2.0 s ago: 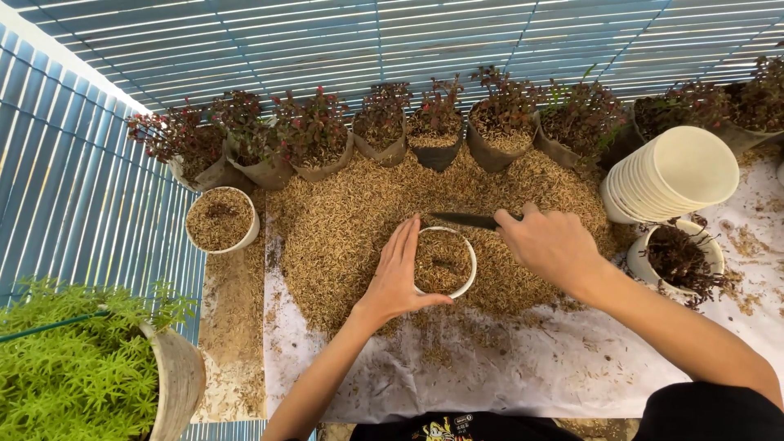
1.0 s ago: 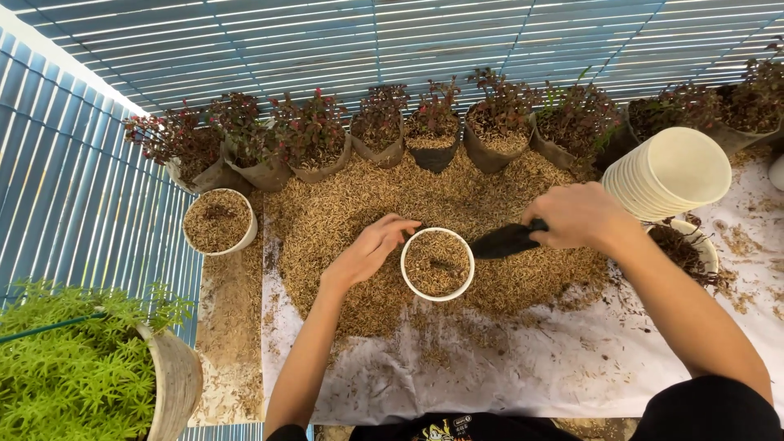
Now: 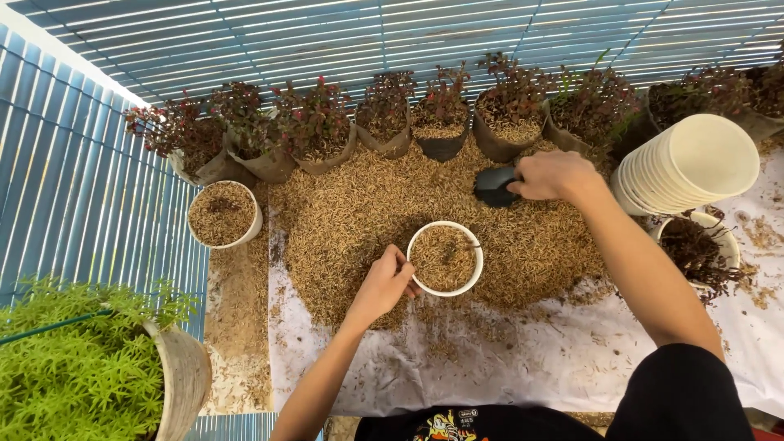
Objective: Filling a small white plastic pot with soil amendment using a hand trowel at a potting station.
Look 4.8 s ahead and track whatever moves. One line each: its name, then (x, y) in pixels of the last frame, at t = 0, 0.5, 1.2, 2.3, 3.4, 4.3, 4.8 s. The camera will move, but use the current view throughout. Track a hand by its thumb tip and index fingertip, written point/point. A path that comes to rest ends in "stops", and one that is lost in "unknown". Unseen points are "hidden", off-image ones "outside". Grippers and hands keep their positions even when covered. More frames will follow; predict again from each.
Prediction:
black hand trowel: (502, 185) (489, 185) (523, 223) (510, 234) (486, 187) (515, 250) (503, 206)
left hand: (407, 268)/(410, 272) (402, 246)/(406, 255) (406, 250)/(409, 254) (473, 275)/(452, 224) (452, 286)/(433, 224) (484, 292)/(448, 216) (474, 294)/(434, 210)
right hand: (512, 189)/(526, 193) (492, 186)/(508, 198) (539, 218)/(539, 217) (535, 237)/(547, 226) (504, 187)/(513, 190) (539, 248)/(552, 245) (533, 216)/(534, 201)

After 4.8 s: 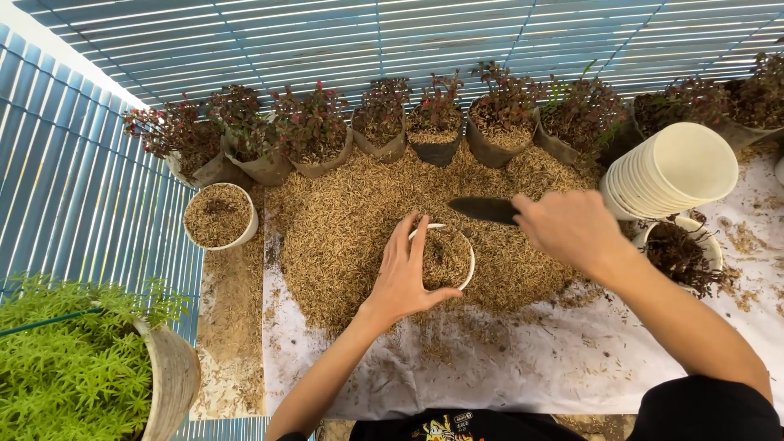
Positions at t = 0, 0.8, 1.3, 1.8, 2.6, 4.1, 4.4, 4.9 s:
black hand trowel: (495, 211) (517, 171) (510, 219) (486, 199) (444, 226) (441, 296) (466, 297) (515, 276)
left hand: (467, 296)/(428, 214) (412, 258)/(430, 212) (412, 235)/(439, 216) (418, 229)/(432, 208) (404, 239)/(439, 215) (403, 244)/(439, 220) (406, 244)/(440, 221) (415, 242)/(443, 218)
right hand: (524, 220)/(525, 206) (489, 197)/(481, 204) (473, 223)/(467, 223) (445, 208)/(441, 201) (423, 231)/(411, 226) (424, 293)/(418, 282) (446, 297)/(441, 286) (479, 273)/(475, 267)

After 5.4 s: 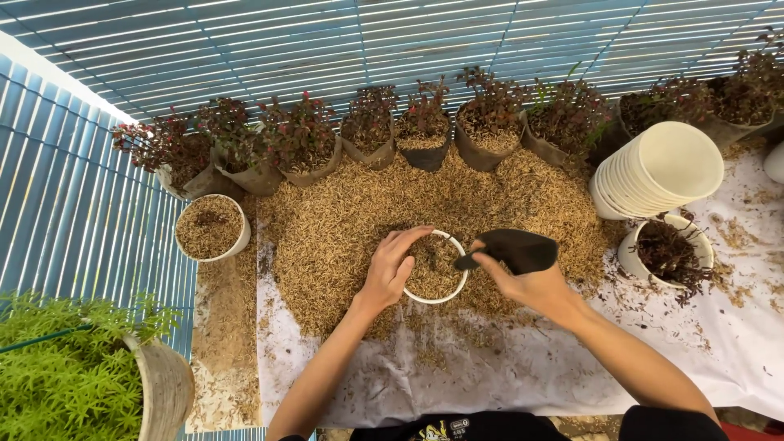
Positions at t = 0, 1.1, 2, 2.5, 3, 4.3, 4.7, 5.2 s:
black hand trowel: (511, 251) (460, 209) (433, 262) (436, 302) (419, 253) (490, 248) (500, 283) (475, 296)
left hand: (414, 251)/(433, 228) (404, 246)/(428, 226) (395, 250)/(425, 220) (395, 254)/(425, 221) (390, 258)/(427, 223) (402, 251)/(431, 225) stops
right hand: (478, 261)/(471, 253) (434, 224)/(434, 221) (410, 271)/(402, 259) (420, 297)/(409, 289) (399, 267)/(395, 253) (462, 259)/(458, 251) (465, 284)/(462, 274) (455, 298)/(443, 282)

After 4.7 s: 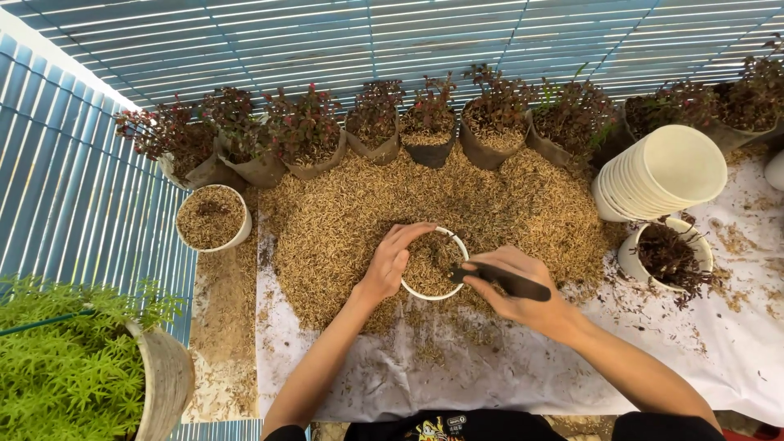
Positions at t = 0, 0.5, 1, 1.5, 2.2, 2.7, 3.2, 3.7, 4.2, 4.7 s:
black hand trowel: (503, 281) (479, 293) (492, 226) (463, 280) (476, 199) (535, 190) (493, 194) (494, 187) (513, 185) (488, 192)
small white plastic pot with soil mix: (432, 263) (433, 263) (433, 264) (400, 253) (444, 275) (433, 236) stops
left hand: (404, 246)/(437, 225) (410, 248)/(436, 224) (444, 312)/(438, 228) (407, 299)/(390, 212) (447, 322)/(445, 234) (443, 276)/(423, 200) (446, 277)/(424, 198) (441, 277)/(412, 199) (455, 264)/(436, 196) (455, 271)/(406, 197)
right hand: (468, 281)/(465, 270) (459, 294)/(447, 278) (517, 240)/(518, 232) (484, 291)/(476, 282) (495, 212)/(495, 208) (550, 184)/(573, 185) (500, 190)/(506, 188) (510, 176)/(512, 175) (528, 181)/(535, 172) (495, 189)/(504, 181)

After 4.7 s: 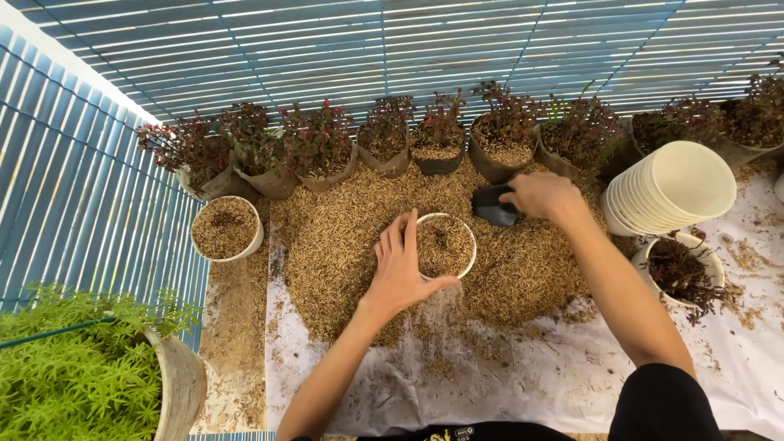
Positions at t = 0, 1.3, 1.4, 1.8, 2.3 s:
black hand trowel: (496, 205) (492, 182) (502, 187) (494, 206) (483, 209)
left hand: (464, 283)/(416, 209) (437, 248)/(434, 216) (441, 256)/(437, 221) (469, 282)/(413, 216) (439, 285)/(431, 202)
right hand: (503, 202)/(512, 194) (505, 180)/(517, 182) (514, 186)/(524, 178) (501, 201)/(519, 202) (478, 204)/(501, 214)

